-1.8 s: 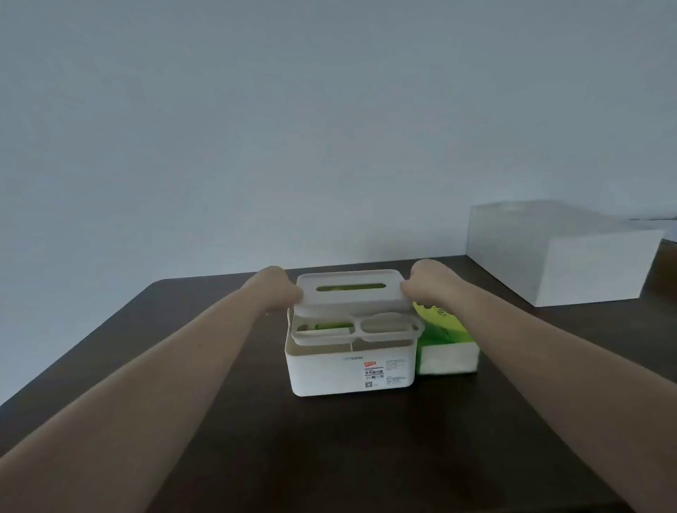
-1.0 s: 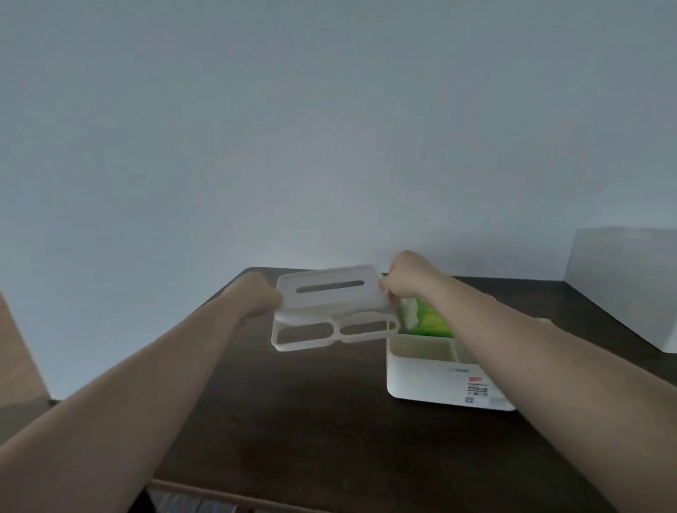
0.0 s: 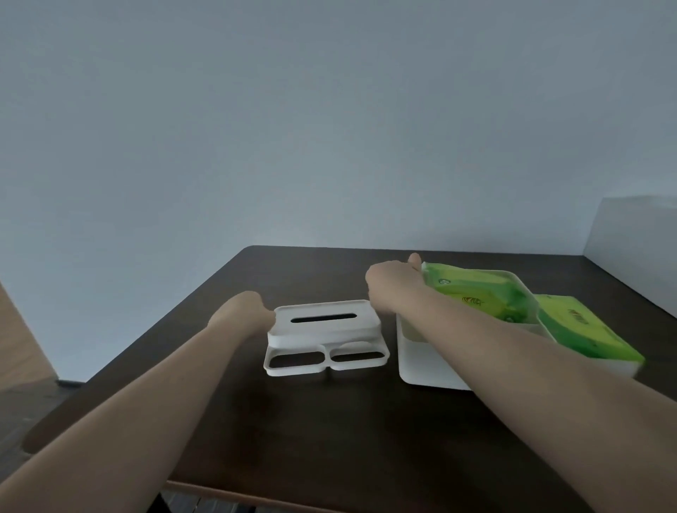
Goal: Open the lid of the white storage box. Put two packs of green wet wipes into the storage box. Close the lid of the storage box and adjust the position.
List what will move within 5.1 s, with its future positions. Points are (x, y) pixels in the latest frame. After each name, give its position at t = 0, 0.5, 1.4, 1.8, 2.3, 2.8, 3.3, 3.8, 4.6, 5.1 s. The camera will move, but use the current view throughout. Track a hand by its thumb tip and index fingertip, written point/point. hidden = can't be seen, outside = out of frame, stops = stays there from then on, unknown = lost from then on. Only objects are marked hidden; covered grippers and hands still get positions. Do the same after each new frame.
white slotted plastic lid: (325, 335) (334, 340) (334, 340) (334, 340) (334, 340) (334, 340) (334, 340) (334, 340) (325, 320) (400, 260)
thin green wet wipes pack: (478, 293) (478, 293) (479, 288) (454, 225) (428, 252) (422, 246) (438, 260) stops
thick green wet wipes pack: (585, 333) (585, 333) (605, 354) (604, 323) (535, 235) (493, 275) (486, 288) stops
left hand: (265, 318)/(256, 322) (374, 266)/(369, 278) (423, 269)/(428, 272) (402, 216)/(402, 215) (407, 243)/(408, 248) (395, 260)/(399, 258) (369, 261)/(371, 267) (284, 302)/(281, 308) (262, 310)/(265, 314) (330, 249)/(328, 256)
right hand: (389, 287)/(384, 299) (459, 247)/(469, 264) (541, 327)/(556, 293) (550, 312)/(565, 266) (485, 248)/(482, 179) (461, 302)/(418, 243) (432, 266)/(425, 251) (360, 287)/(360, 291) (353, 294)/(357, 291) (445, 221)/(444, 220)

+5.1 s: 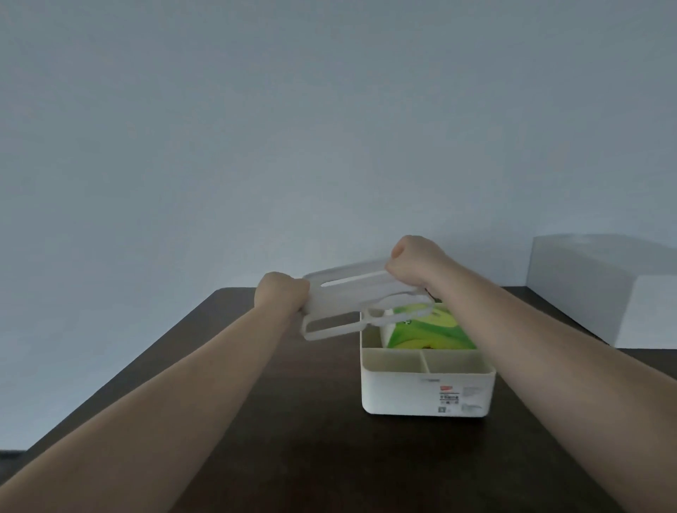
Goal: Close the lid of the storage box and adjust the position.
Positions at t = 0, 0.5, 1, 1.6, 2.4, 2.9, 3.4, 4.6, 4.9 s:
white slotted plastic lid: (362, 297) (415, 326) (418, 331) (412, 333) (412, 337) (412, 334) (414, 330) (436, 319) (485, 303)
white storage box: (426, 379) (426, 379) (426, 379) (426, 379) (426, 379) (426, 379) (419, 379) (437, 367) (489, 346)
thick green wet wipes pack: (428, 330) (428, 330) (428, 330) (428, 330) (428, 330) (428, 330) (427, 323) (462, 309) (514, 286)
left hand: (296, 290)/(294, 296) (355, 314)/(367, 314) (352, 318)/(360, 316) (367, 308)/(358, 305) (357, 315)/(370, 317) (363, 300)/(359, 301) (384, 338)/(379, 336) (389, 331)/(404, 333) (448, 311)/(464, 312)
right hand: (396, 262)/(396, 261) (445, 306)/(455, 298) (450, 314)/(461, 311) (446, 314)/(455, 322) (467, 310)/(457, 318) (459, 292)/(457, 306) (459, 340)/(454, 328) (500, 354)/(480, 338) (556, 332)/(535, 320)

